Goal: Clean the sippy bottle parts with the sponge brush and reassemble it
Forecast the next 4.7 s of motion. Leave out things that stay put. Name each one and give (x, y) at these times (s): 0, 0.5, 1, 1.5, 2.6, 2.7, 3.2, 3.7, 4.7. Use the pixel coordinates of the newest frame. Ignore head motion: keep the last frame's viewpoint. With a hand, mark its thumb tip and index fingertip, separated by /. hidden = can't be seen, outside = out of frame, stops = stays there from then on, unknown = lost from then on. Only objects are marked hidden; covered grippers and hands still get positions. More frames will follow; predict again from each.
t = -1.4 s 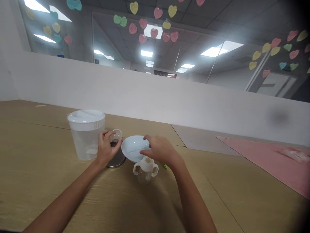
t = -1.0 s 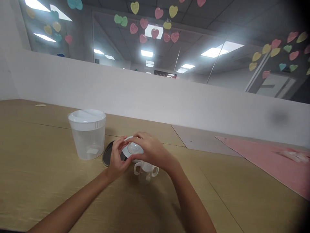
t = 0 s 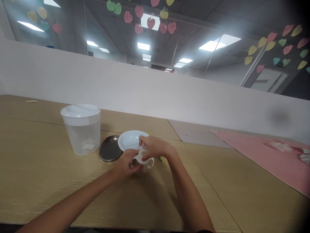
white screw collar ring: (142, 159) (143, 157) (144, 157) (145, 157) (145, 157) (145, 156) (140, 156) (143, 154) (152, 130)
clear silicone nipple: hidden hidden hidden hidden (146, 150) (146, 150) hidden hidden (156, 126)
left hand: (141, 164)/(142, 154) (141, 165)/(142, 149) (141, 164)/(139, 143) (141, 165)/(141, 145) (142, 165)/(143, 151) (142, 165)/(144, 151) (143, 164)/(145, 153) (143, 164)/(144, 151) (141, 163)/(138, 142)
right hand: (144, 160)/(141, 147) (143, 161)/(139, 145) (143, 155)/(141, 147) (145, 155)/(141, 147) (142, 150)/(139, 146) (141, 145)/(140, 141) (142, 157)/(142, 151) (144, 159)/(138, 149) (158, 126)/(157, 126)

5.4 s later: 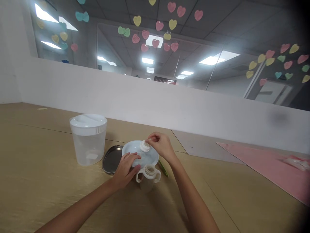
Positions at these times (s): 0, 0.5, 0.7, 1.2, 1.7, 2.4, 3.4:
white screw collar ring: (145, 146) (149, 150) (153, 149) (133, 159) (131, 160) (132, 160) (140, 162)
clear silicone nipple: (146, 142) (151, 146) (156, 145) hidden hidden hidden hidden
left hand: (139, 165)/(142, 158) (138, 163)/(141, 161) (138, 163)/(140, 163) (137, 164)/(134, 149) (136, 164)/(135, 153) (137, 163)/(136, 152) (133, 158)/(134, 153)
right hand: (147, 140)/(148, 139) (152, 144)/(153, 143) (156, 144)/(157, 143) (138, 153)/(137, 152) (136, 158)/(134, 159) (139, 156)/(135, 154) (146, 161)/(144, 164)

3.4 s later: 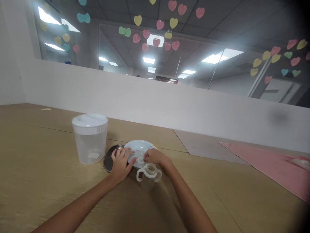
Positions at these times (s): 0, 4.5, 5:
translucent pitcher with white lid: (91, 138) (95, 133) (91, 136)
left hand: (134, 157)/(135, 152) (105, 145)/(80, 134) (103, 145)/(78, 135)

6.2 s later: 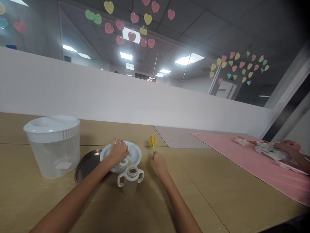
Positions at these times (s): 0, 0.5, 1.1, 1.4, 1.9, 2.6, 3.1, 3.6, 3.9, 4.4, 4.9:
clear dome bottle cap: (120, 153) (120, 153) (120, 153) (120, 153) (120, 153) (120, 153) (120, 153) (120, 153) (120, 153) (121, 152) (101, 145)
thin straw with white weight: (130, 153) (121, 150) (120, 151) (119, 151) (118, 151) (117, 151) (111, 150) (98, 162) (90, 168) (88, 169) (85, 169)
yellow sponge brush with green handle: (153, 148) (139, 142) (139, 142) (139, 140) (137, 141) (136, 142) (136, 142) (136, 143) (136, 144) (138, 144) (124, 155)
left hand: (127, 149)/(126, 152) (128, 135)/(127, 137) (129, 134)/(128, 139) (127, 134)/(127, 135) (126, 134)/(126, 134) (127, 133)/(125, 137) (121, 134)/(119, 135) unknown
right hand: (154, 159)/(152, 158) (144, 156)/(140, 151) (143, 156)/(139, 151) (145, 155)/(142, 150) (142, 154)/(138, 153) (142, 154)/(138, 154) (143, 153)/(141, 149) (143, 152)/(141, 151) (143, 153)/(141, 152) (143, 153)/(142, 153) (138, 160)/(135, 155)

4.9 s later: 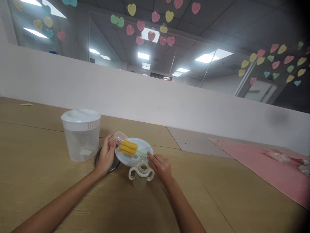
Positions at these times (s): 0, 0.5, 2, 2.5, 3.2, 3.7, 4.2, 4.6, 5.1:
clear dome bottle cap: (119, 138) (120, 153) (110, 149) hidden hidden (110, 148) stops
clear silicone nipple: hidden hidden hidden hidden (134, 147) (128, 152) (129, 150) (129, 151) (127, 153)
yellow sponge brush with green handle: (137, 151) (141, 158) (143, 152) (146, 150) (149, 148) (144, 152) (143, 153) (142, 156) (141, 157)
left hand: (114, 140)/(114, 133) (122, 157)/(121, 148) (110, 148)/(109, 143) (124, 148)/(127, 147) (130, 147)/(132, 146) (123, 153)/(125, 151) (123, 154)/(127, 152) (125, 156)/(129, 153) (125, 154)/(124, 153)
right hand: (150, 158)/(147, 153) (152, 164)/(149, 159) (153, 161)/(150, 158) (155, 160)/(152, 157) (157, 159)/(154, 155) (157, 161)/(153, 156) (156, 161)/(152, 156) (154, 164)/(151, 159) (154, 164)/(150, 160)

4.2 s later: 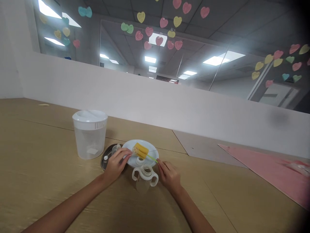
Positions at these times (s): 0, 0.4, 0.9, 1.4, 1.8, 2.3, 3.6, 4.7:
yellow sponge brush with green handle: (148, 155) (146, 159) (146, 160) (145, 159) (149, 154) (147, 155) (152, 148) (150, 151)
left hand: (128, 155)/(132, 154) (130, 157)/(134, 154) (130, 155)/(129, 154) (130, 155)/(127, 155) (129, 154)/(126, 153) (128, 153)/(126, 153) (127, 153)/(125, 153) (117, 153)/(120, 151)

